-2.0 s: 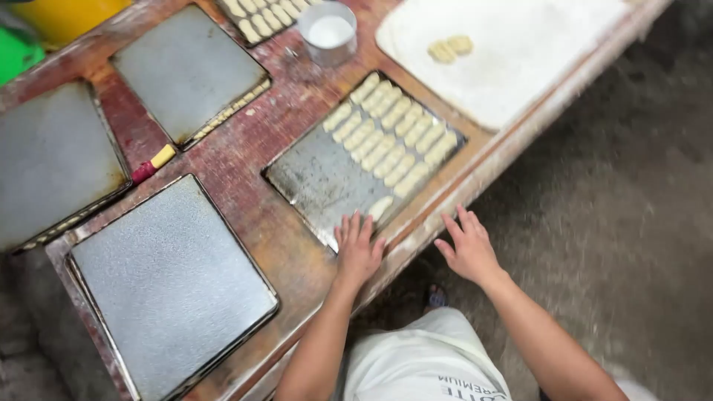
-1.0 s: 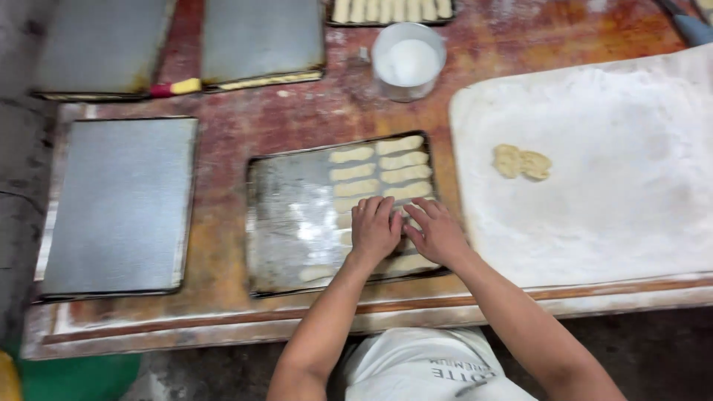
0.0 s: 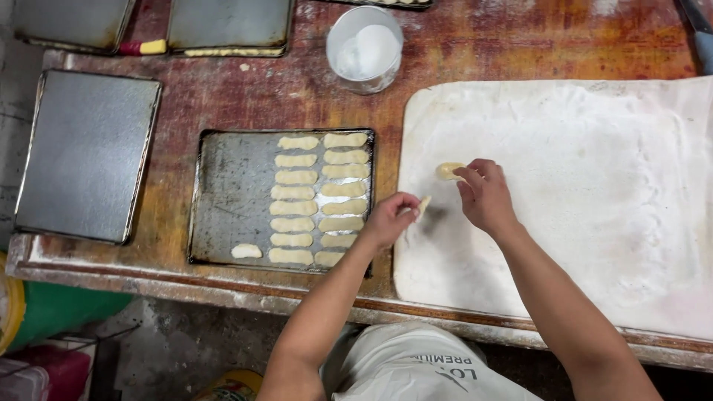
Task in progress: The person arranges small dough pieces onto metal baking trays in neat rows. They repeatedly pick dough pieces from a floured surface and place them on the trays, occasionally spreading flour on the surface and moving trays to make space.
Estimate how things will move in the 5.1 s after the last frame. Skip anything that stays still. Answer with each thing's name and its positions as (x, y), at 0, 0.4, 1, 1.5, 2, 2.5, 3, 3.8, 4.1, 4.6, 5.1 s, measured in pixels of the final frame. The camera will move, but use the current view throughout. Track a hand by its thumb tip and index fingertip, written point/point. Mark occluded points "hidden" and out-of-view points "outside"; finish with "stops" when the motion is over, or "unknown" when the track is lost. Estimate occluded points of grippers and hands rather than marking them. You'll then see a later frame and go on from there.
small dough piece: (422, 207) (309, 222) (243, 234) (231, 236) (231, 236) (235, 238) stops
small dough piece: (449, 170) (449, 172) (449, 172) (449, 172) (449, 172) (449, 172) (449, 172) (449, 172) (448, 173) (432, 199) (323, 203)
left hand: (417, 216)/(419, 205) (319, 226)/(317, 210) (245, 240)/(248, 227) (229, 256)/(233, 249) (226, 277)/(228, 250) (225, 263)/(229, 242) (228, 244)/(237, 227) (317, 231)/(319, 219) (438, 192)/(442, 181) (425, 203)/(426, 202) (314, 203)/(320, 193)
right hand: (464, 184)/(458, 174) (316, 225)/(310, 215) (255, 240)/(255, 227) (249, 259)/(249, 246) (238, 279)/(242, 250) (243, 260)/(254, 238) (233, 247)/(242, 227) (348, 229)/(355, 232) (455, 199)/(461, 189) (462, 187)/(462, 182) (315, 203)/(315, 193)

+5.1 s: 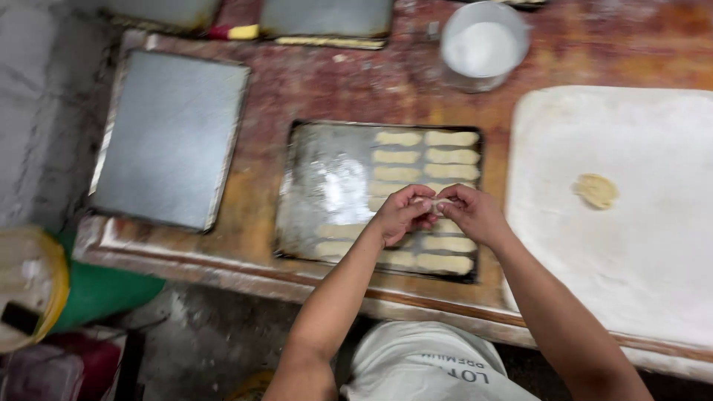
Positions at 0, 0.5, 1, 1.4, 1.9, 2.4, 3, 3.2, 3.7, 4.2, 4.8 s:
small dough piece: (438, 205) (342, 218) stops
small dough piece: (596, 193) (596, 193) (596, 193) (596, 193) (596, 193) (591, 189) (522, 202) (413, 200) (338, 206) (336, 202) hidden
left hand: (430, 204)/(433, 195) (332, 223)/(334, 206) (333, 222)/(333, 208) (331, 244)/(328, 216) (461, 217)/(454, 212) (581, 211)/(580, 209) (515, 215)/(513, 207) (418, 212)/(417, 192) (332, 206)/(335, 200) (330, 206)/(332, 200) (345, 221)/(337, 194)
right hand: (441, 204)/(439, 194) (350, 219)/(354, 209) (343, 224)/(346, 216) (334, 247)/(345, 216) (494, 218)/(496, 225) (598, 209)/(590, 204) (520, 216)/(517, 187) (427, 205)/(424, 195) (346, 203)/(347, 202) (340, 207)/(343, 201) (340, 233)/(349, 199)

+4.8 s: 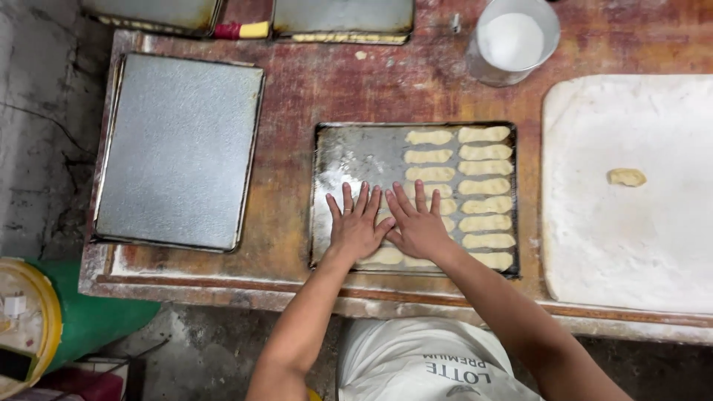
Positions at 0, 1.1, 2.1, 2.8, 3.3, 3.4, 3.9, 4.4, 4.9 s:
small dough piece: (626, 177) (588, 178) (379, 183) (377, 198) (382, 181) stops
left hand: (395, 217)/(378, 190) (571, 176)/(574, 174) (374, 184)/(374, 182) (382, 204)/(370, 181) (520, 210)/(527, 195) (551, 222)/(564, 202) (568, 265)/(550, 236) (574, 277)/(569, 271) (615, 292)/(607, 290)
right hand: (385, 230)/(388, 194) (611, 177)/(601, 169) (382, 184)/(387, 183) (374, 212)/(383, 181) (575, 234)/(571, 221) (612, 243)/(614, 247) (697, 261)/(697, 248) (656, 237)/(647, 225) (694, 299)/(697, 282)

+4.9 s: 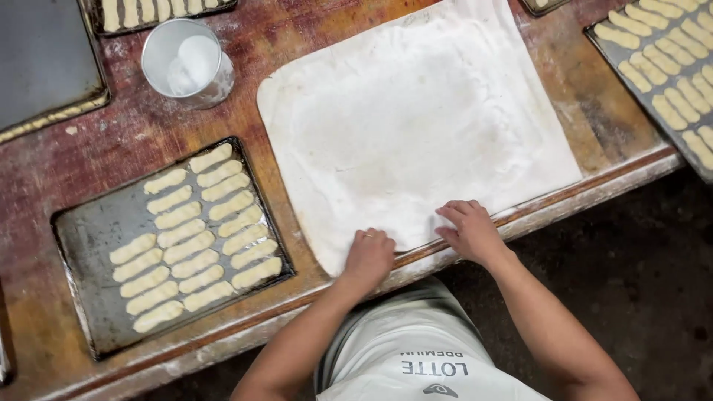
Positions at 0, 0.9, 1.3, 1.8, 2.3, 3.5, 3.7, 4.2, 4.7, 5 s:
round metal flour tin: (187, 63) (187, 63) (187, 63) (196, 60) (322, 113) (247, 112) (201, 81) (178, 64) stops
left hand: (392, 249)/(388, 249) (327, 197)/(323, 191) (209, 99)/(192, 112) (185, 87)/(168, 96) (311, 131)/(281, 98) (219, 143)/(226, 140) (180, 106)/(180, 116) (187, 99)/(167, 108) (338, 167)/(328, 158) (370, 178)/(362, 171)
right hand: (441, 230)/(439, 212) (410, 205)/(416, 204) (320, 197)/(314, 187) (317, 178)/(315, 172) (385, 161)/(382, 152) (355, 166)/(352, 157) (340, 175)/(337, 167) (367, 173)/(364, 158) (376, 177)/(358, 155) (365, 152)/(349, 134)

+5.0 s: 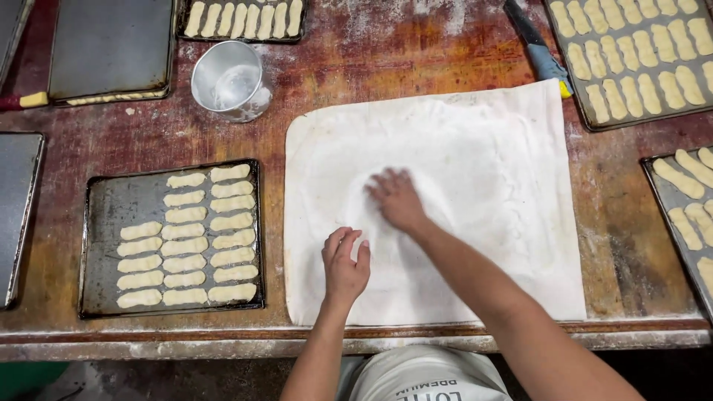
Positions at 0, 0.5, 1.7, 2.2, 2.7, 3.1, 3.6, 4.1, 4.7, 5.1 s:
empty gray metal baking tray: (16, 217) (16, 217) (16, 217) (16, 217) (16, 217) (16, 217) (16, 217) (16, 217) (16, 217) outside
left hand: (365, 244)/(361, 233) (330, 221)/(322, 208) (349, 226)/(332, 204) (404, 303)/(395, 267) (388, 258)/(377, 224) (375, 212)/(355, 195) (311, 242)/(301, 221) (88, 285)/(92, 278) outside/(24, 283) (8, 289)/(14, 282)
right hand: (378, 208)/(368, 187) (363, 226)/(369, 203) (340, 186)/(351, 157) (422, 238)/(441, 214) (410, 259)/(412, 223) (499, 196)/(477, 153) (348, 253)/(332, 230) (124, 311)/(121, 298) (43, 305)/(40, 295) (45, 298)/(46, 287)

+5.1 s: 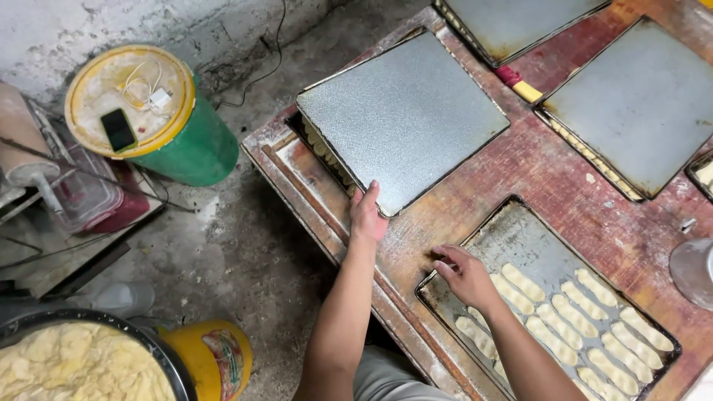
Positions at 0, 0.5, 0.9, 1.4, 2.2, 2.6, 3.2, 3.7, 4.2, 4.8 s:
empty gray metal baking tray: (402, 120) (668, 247) (580, 295) (486, 272) (474, 275) (410, 212) (405, 171) stops
baking tray packed with dough slices: hidden (404, 129) (404, 129) (398, 123) (406, 97) (396, 100) (406, 175) (499, 364) outside outside
left hand: (371, 193)/(368, 186) (455, 274)/(502, 280) (415, 294)/(442, 268) (333, 171)/(319, 169) (357, 139)/(356, 136) (353, 141)/(357, 115) (303, 165)/(316, 144) (420, 244)/(444, 237) (594, 347)/(594, 359) (653, 364)/(644, 351)
right hand: (437, 264)/(435, 249) outside (602, 355)/(605, 364) (526, 326)/(526, 310) (517, 341)/(521, 321) (442, 241)/(450, 229) (551, 262)/(554, 251) outside outside outside

